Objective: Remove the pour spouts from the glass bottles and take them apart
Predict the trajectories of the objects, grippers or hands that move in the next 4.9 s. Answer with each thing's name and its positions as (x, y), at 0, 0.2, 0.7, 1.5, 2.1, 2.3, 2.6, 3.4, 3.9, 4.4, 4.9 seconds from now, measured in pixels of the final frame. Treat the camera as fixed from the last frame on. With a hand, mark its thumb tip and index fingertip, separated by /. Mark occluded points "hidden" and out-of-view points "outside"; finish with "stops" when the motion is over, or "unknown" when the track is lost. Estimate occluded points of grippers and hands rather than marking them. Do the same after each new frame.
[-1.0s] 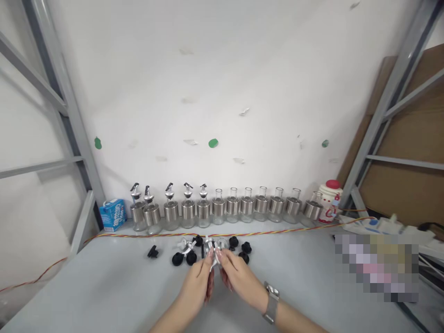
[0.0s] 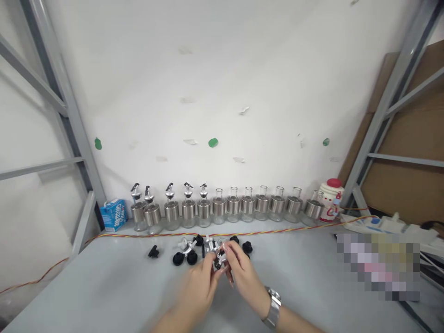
silver pour spout: (220, 258) (220, 258) (218, 257) (215, 258) (219, 264) (219, 266) (229, 274) (222, 259) (220, 265) (215, 256) (215, 254)
left hand: (219, 268)/(220, 262) (220, 267)/(219, 262) (218, 268)/(219, 271) (219, 263)/(220, 283) (217, 264)/(218, 297) (217, 265)/(219, 297) (202, 245)/(204, 274) (215, 259)/(213, 261) (214, 261)/(213, 266) (207, 253)/(210, 263) (209, 257)/(213, 257)
right hand: (226, 247)/(220, 251) (227, 248)/(222, 254) (223, 250)/(220, 264) (219, 252)/(221, 281) (221, 259)/(224, 281) (222, 258)/(226, 280) (223, 255)/(226, 272) (222, 248)/(225, 262) (217, 249)/(212, 259) (217, 257)/(214, 256) (221, 255)/(215, 250)

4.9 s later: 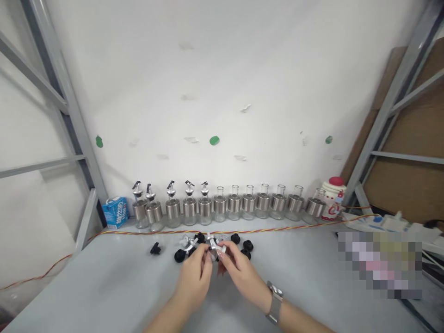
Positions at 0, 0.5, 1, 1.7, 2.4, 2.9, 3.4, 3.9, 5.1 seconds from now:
glass bottle with steel sleeve: (205, 208) (205, 208) (205, 208) (205, 208) (205, 208) (205, 208) (205, 208) (204, 208) (215, 245)
silver pour spout: (216, 251) (216, 253) (219, 254) (217, 254) (231, 245) (231, 245) hidden hidden hidden
silver pour spout with black lever: (205, 188) (205, 188) (205, 188) (205, 188) (205, 188) (205, 188) (205, 188) (205, 188) (241, 235)
left hand: (210, 254)/(214, 254) (209, 254)/(213, 258) (211, 245)/(209, 261) (210, 248)/(208, 262) (204, 254)/(201, 259) (206, 253)/(202, 261) unknown
right hand: (222, 252)/(217, 247) (220, 253)/(215, 250) (221, 263)/(217, 250) (219, 262)/(215, 253) (235, 246)/(227, 238) (215, 324)/(207, 313) (199, 216)/(199, 220) (198, 206)/(197, 195) (236, 223)/(243, 243)

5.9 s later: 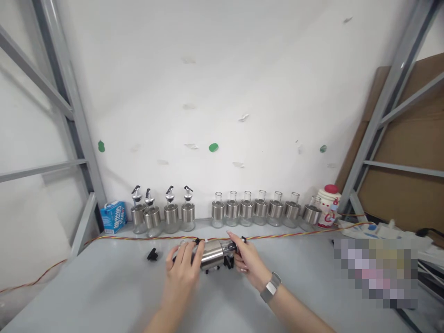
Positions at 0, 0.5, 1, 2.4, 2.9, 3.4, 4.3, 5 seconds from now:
glass bottle with steel sleeve: (211, 254) (216, 261) (213, 264) (211, 258) (219, 269) (214, 265) (217, 267) (220, 271)
silver pour spout with black lever: (238, 243) (243, 232) (243, 234) (236, 236) (240, 228) (239, 234) (243, 235) (244, 232)
left hand: (192, 261)/(204, 243) (212, 281)/(210, 255) (214, 286)/(210, 261) (205, 272)/(204, 250) (222, 287)/(219, 277) (216, 283)/(212, 270) (220, 285)/(214, 267) (226, 290)/(220, 278)
right hand: (229, 232)/(239, 248) (234, 230)/(241, 235) (234, 233)/(241, 234) (229, 231)/(238, 244) (237, 229)/(231, 236) (229, 231)/(236, 239) (233, 230)/(233, 237) (237, 231)/(238, 233)

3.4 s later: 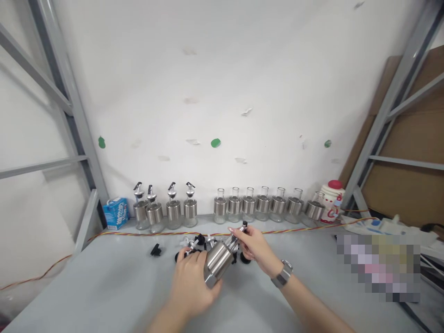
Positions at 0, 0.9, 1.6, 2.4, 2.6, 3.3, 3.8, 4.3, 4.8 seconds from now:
glass bottle with steel sleeve: (218, 260) (221, 262) (224, 266) (221, 264) (221, 265) (224, 265) (215, 254) (227, 269) (223, 265)
silver pour spout with black lever: (242, 229) (247, 230) (248, 227) (243, 227) (243, 225) (245, 225) (243, 229) (253, 229) (246, 227)
left hand: (219, 278)/(215, 265) (223, 280)/(217, 263) (231, 285)/(224, 273) (227, 284)/(217, 271) (228, 283)/(219, 269) (228, 285)/(220, 272) (212, 269)/(208, 248) (225, 285)/(222, 277) (228, 282)/(221, 273)
right hand: (232, 227)/(239, 235) (236, 226)/(236, 232) (240, 227)/(241, 228) (237, 224)/(243, 234) (237, 226)/(240, 233) (237, 228)/(243, 231) (234, 227)/(239, 234) (245, 234)/(247, 231) (240, 227)/(240, 230)

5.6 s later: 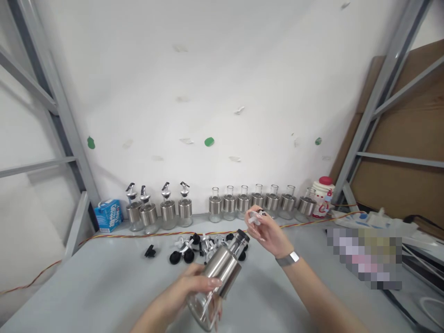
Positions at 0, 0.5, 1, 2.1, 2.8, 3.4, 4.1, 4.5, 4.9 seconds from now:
glass bottle with steel sleeve: (221, 270) (205, 247) (213, 256) (218, 263) (219, 266) (220, 262) (223, 265) (196, 237) (195, 237)
silver pour spout with black lever: (256, 218) (243, 239) hidden (242, 248) (247, 247) (249, 241) (251, 235) (242, 237) (231, 241)
black rubber stopper: (242, 238) (224, 224) (233, 234) (234, 233) (238, 238) (240, 230) (247, 222) (244, 231) (231, 226)
left hand: (215, 280)/(216, 276) (207, 260)/(198, 243) (212, 272)/(207, 249) (223, 278)/(217, 276) (224, 286)/(215, 277) (225, 281)/(219, 276) (228, 281)/(224, 278) (201, 242)/(204, 247) (205, 248)/(197, 238)
right hand: (254, 217)/(252, 214) (235, 219)/(231, 230) (230, 223)/(238, 238) (231, 222)/(236, 239) (232, 224)/(241, 244) (231, 227)/(239, 238) (245, 212)/(245, 234) (233, 229)/(243, 238) (219, 224)/(215, 221)

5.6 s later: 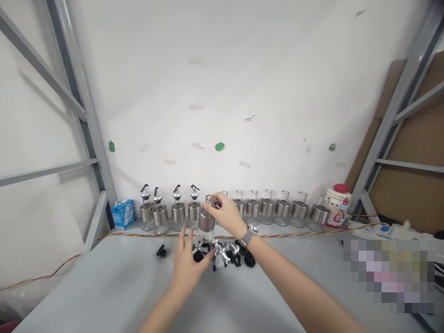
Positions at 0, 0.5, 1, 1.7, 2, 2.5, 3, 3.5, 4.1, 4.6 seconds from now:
glass bottle with steel sleeve: (207, 221) (210, 212) stops
silver pour spout with black lever: hidden hidden (231, 248) (223, 264) (221, 260) (222, 262) (221, 264) (221, 263) (222, 258) (221, 259)
black rubber stopper: (217, 203) hidden hidden (245, 248) stops
left hand: (209, 247)/(195, 226) (203, 247)/(195, 226) (214, 255)/(211, 257) (219, 264)/(221, 264) (216, 261)/(214, 263) (219, 264)/(214, 263) (217, 262)/(215, 267) (216, 258)/(215, 266) (215, 256)/(215, 268) (215, 263)/(217, 264)
right hand: (204, 205)/(210, 205) (206, 199)/(211, 199) (231, 219)/(217, 223) (222, 243)/(211, 262) (220, 243)/(221, 262) (219, 246)/(225, 262) (218, 244)/(221, 264) (221, 243)/(221, 266) (223, 241)/(226, 255) (220, 243)/(226, 256)

